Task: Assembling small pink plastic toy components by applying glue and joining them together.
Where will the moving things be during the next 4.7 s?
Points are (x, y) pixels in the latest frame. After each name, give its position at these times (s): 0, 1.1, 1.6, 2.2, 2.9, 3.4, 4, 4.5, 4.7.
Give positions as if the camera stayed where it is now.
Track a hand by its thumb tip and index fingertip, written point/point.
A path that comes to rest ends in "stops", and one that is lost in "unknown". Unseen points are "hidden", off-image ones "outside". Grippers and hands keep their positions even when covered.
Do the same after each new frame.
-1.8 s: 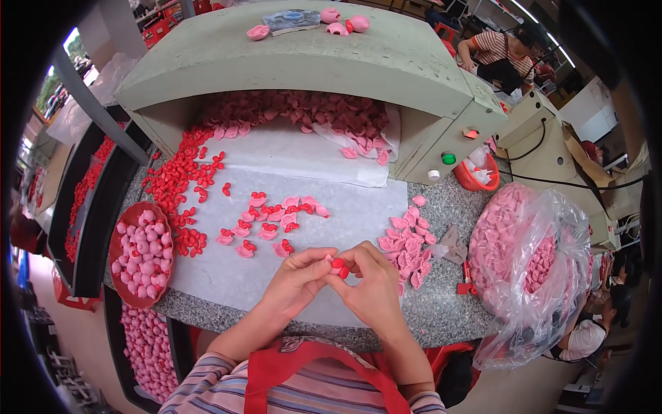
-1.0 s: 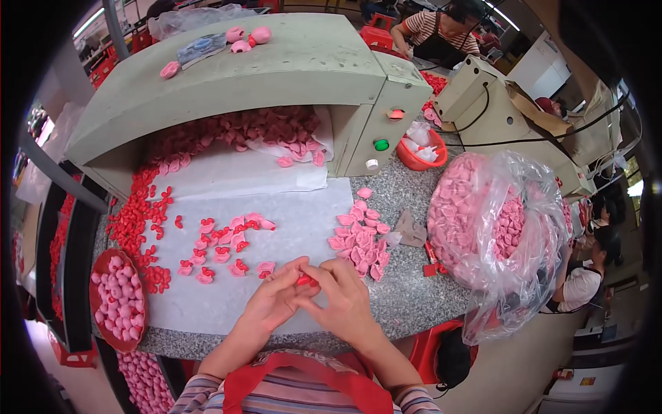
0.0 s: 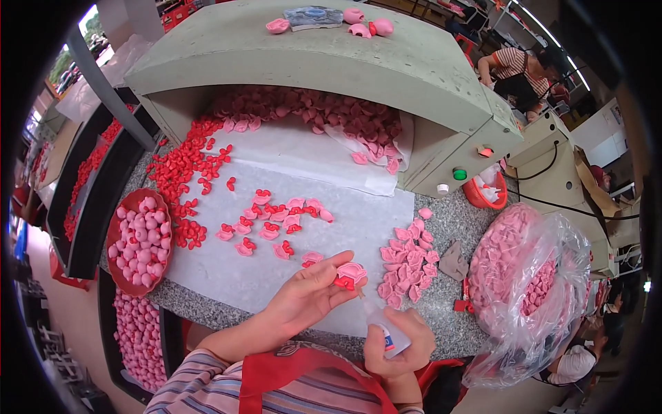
small translucent glue bottle: (385, 331) (377, 334) (377, 337) (377, 335) (392, 334) (370, 343) (390, 340) stops
left hand: (328, 264)/(351, 255) (330, 273)/(356, 265) (330, 273)/(355, 265) (330, 274)/(354, 267) (329, 281)/(348, 264) (329, 281)/(346, 265) unknown
right hand: (371, 322)/(392, 308) (364, 324)/(378, 314) (368, 329)/(379, 318) (370, 328)/(381, 317) (378, 321)/(396, 314) (362, 330)/(370, 322) (378, 328)/(394, 322) stops

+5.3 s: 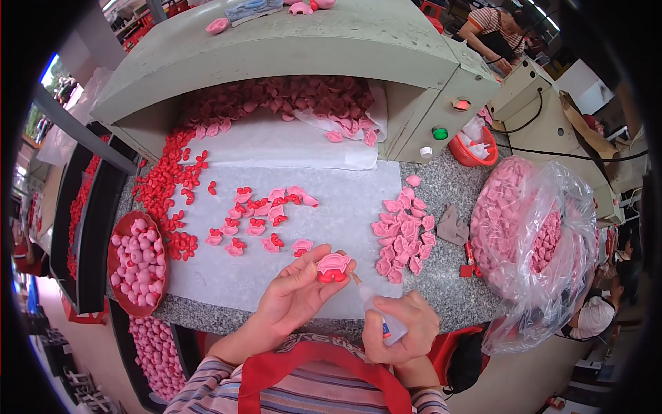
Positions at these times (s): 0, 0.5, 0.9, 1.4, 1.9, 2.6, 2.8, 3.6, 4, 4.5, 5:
pink toy half-shell with red feet: (334, 268) (333, 268) (333, 267) (333, 265) (332, 266) (337, 271) (337, 271) (340, 272) (343, 268) (338, 268) (317, 247)
small translucent glue bottle: (384, 319) (388, 318) (390, 321) (379, 332) (372, 330) (371, 332) (370, 332) (374, 330) (437, 286) (451, 246) (370, 297)
plain pink toy half-shell: (428, 238) (428, 238) (428, 238) (428, 238) (428, 238) (428, 238) (428, 238) (428, 238) (428, 238) (439, 235) (349, 301)
right hand: (371, 306)/(383, 298) (373, 308)/(385, 299) (376, 309)/(387, 301) (366, 324)/(376, 314) (360, 320)/(369, 311) (356, 322)/(366, 310) (356, 322)/(365, 308) (361, 320)/(371, 307) (420, 282)/(428, 272) (436, 237)/(444, 237) (358, 302)/(363, 299)

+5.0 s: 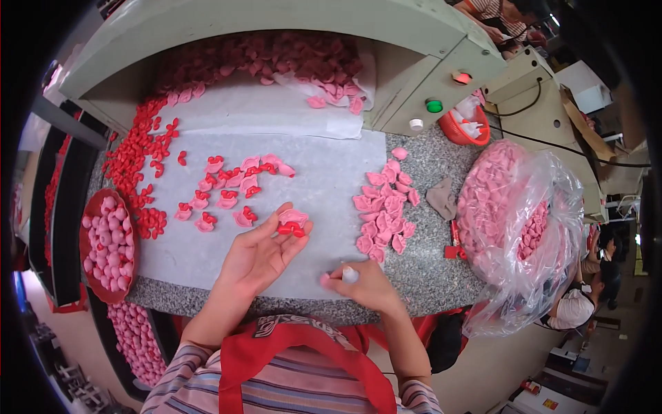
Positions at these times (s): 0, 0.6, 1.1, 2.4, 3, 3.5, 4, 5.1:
pink toy half-shell with red feet: (293, 221) (293, 230) (287, 235) (321, 260) (323, 267) (324, 270) (321, 277) (311, 270)
small translucent glue bottle: (350, 275) (356, 280) (356, 279) (362, 290) (364, 302) (364, 306) (360, 312) (360, 284)
plain pink toy half-shell: (327, 280) (339, 271) (339, 271) (324, 266) (328, 272) (327, 275) (323, 278) (311, 270)
left hand: (270, 215)/(287, 205) (270, 222)/(291, 214) (264, 227)/(285, 217) (306, 265)/(319, 243) (310, 277)/(323, 254) (311, 277)/(325, 256) (318, 296)/(325, 264) (295, 273)/(305, 251)
right hand: (336, 281)/(342, 277) (343, 276)/(345, 265) (348, 274)/(342, 264) (318, 279)/(338, 262) (320, 283)/(342, 267) (321, 285)/(342, 271) (321, 289)/(339, 277) (317, 280)/(338, 258)

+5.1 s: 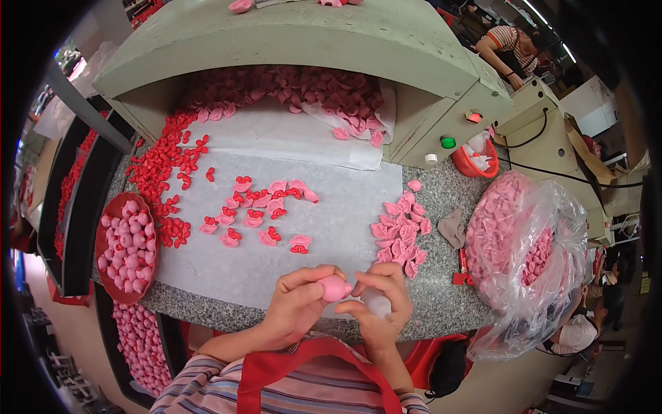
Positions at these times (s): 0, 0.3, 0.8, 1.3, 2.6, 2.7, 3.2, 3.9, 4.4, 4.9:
pink toy half-shell with red feet: (333, 289) (333, 293) (335, 303) (339, 294) (332, 273) (336, 270) (329, 260) (327, 267) (342, 273) (355, 261)
small translucent glue bottle: (378, 303) (384, 308) (388, 312) (389, 294) (374, 289) (379, 278) (363, 288) (364, 292) (384, 266) (389, 266)
plain pink toy half-shell: (334, 288) (333, 293) (335, 304) (338, 294) (331, 273) (335, 270) (321, 256) (320, 266) (336, 272) (349, 256)
left hand: (318, 291)/(329, 271) (313, 289)/(332, 272) (332, 317)/(343, 289) (341, 309)/(343, 275) (325, 283)/(329, 260) (333, 279)/(331, 252) (310, 261)/(329, 242) (318, 275)/(331, 257) (327, 267)/(347, 257) (345, 259)/(361, 252)
right hand: (337, 298)/(358, 278) (337, 307)/(352, 291) (348, 312)/(357, 299) (345, 298)/(352, 287) (331, 287)/(350, 274) (342, 281)/(360, 263) (321, 285)/(341, 260) (324, 282)/(339, 268) (354, 272)/(349, 245) (354, 268)/(351, 249)

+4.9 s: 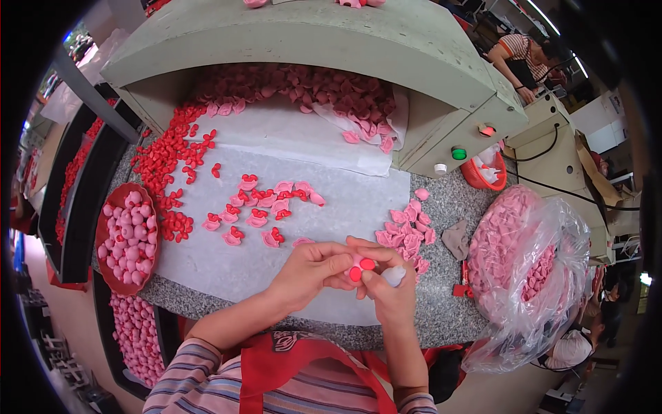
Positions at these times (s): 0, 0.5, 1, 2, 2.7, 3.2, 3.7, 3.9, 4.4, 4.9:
pink toy half-shell with red feet: (359, 269) (352, 267) (351, 283) (352, 291) (349, 288) (365, 280) (360, 308) (359, 308) (364, 319) (348, 329)
small translucent glue bottle: (393, 276) (393, 300) (373, 301) (387, 307) (374, 310) (454, 253) (398, 303) (395, 305) (447, 309) (385, 311)
plain pink toy half-shell: (354, 264) (350, 261) (348, 276) (347, 284) (349, 280) (361, 278) (362, 293) (362, 299) (363, 314) (349, 323)
grey wiping cloth: (456, 239) (456, 239) (456, 239) (456, 239) (456, 239) (446, 239) (354, 271) (357, 274) (460, 232) (460, 232)
left hand: (349, 266)/(366, 260) (354, 280)/(357, 250) (354, 294)/(362, 268) (348, 308)/(361, 277) (346, 298)/(363, 274) (369, 294)/(375, 272) (356, 309)/(366, 294) (352, 312)/(368, 297) (354, 335)/(378, 310) (335, 336)/(357, 321)
right hand: (357, 276)/(356, 257) (355, 293)/(370, 256) (324, 307)/(352, 246) (344, 303)/(361, 287) (341, 295)/(361, 284) (442, 249)/(447, 247) (372, 305)/(365, 291) (367, 308)/(368, 296) (415, 302)/(419, 276) (357, 324)/(348, 317)

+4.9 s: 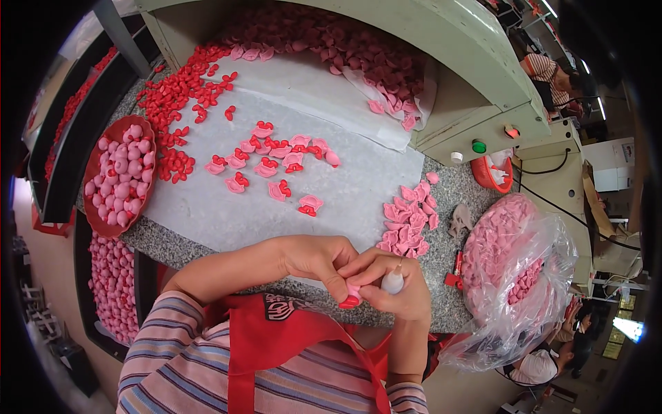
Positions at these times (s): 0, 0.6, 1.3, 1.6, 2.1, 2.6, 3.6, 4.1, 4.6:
pink toy half-shell with red feet: (351, 296) (369, 257) (358, 258) (382, 242) (377, 236) (373, 240) (364, 240) (364, 226) (369, 239)
small translucent glue bottle: (392, 282) (399, 286) (392, 283) (422, 262) (408, 252) (409, 251) (405, 269) (408, 268) (394, 265)
plain pink toy half-shell: (353, 290) (364, 252) (354, 251) (374, 241) (375, 229) (370, 232) (369, 237) (363, 232) (363, 241)
left hand: (336, 302)/(358, 289) (352, 252)/(380, 245) (352, 272)/(369, 248) (370, 262)/(387, 226) (363, 229)/(373, 210) (360, 234)/(363, 209) (348, 238)/(369, 218) (364, 247)/(377, 211) (368, 256)/(380, 227)
right hand: (360, 292)/(354, 282) (360, 271)/(379, 260) (357, 264)/(372, 255) (374, 254)/(394, 234) (378, 246)/(379, 216) (379, 247)/(378, 219) (365, 256)/(380, 230) (369, 254)/(391, 223) (344, 262)/(379, 210)

